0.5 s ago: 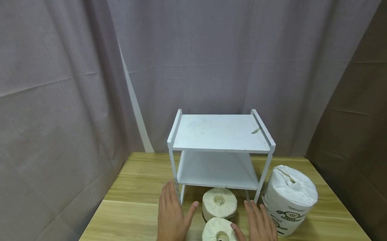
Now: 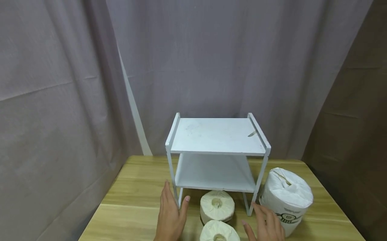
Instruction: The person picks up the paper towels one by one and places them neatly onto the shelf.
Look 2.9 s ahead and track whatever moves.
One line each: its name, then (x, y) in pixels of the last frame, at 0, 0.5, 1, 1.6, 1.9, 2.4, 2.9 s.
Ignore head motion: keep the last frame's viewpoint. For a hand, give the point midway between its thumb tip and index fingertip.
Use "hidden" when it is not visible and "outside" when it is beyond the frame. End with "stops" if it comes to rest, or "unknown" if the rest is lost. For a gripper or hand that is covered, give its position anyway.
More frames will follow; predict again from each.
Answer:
left hand: (184, 187) (182, 180) (182, 174) (181, 170) (182, 167) (179, 162) (178, 164)
right hand: (254, 210) (264, 208) (276, 204) (287, 196) (286, 192) (283, 188) (280, 184)

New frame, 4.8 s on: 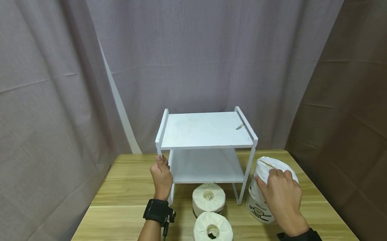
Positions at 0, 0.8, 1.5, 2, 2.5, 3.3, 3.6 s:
white wrapped paper roll with black print: (275, 179) (282, 170) (286, 157) (286, 151) (287, 145) (295, 130) (293, 122)
right hand: (270, 178) (279, 167) (286, 155) (286, 150) (287, 143) (297, 130) (295, 123)

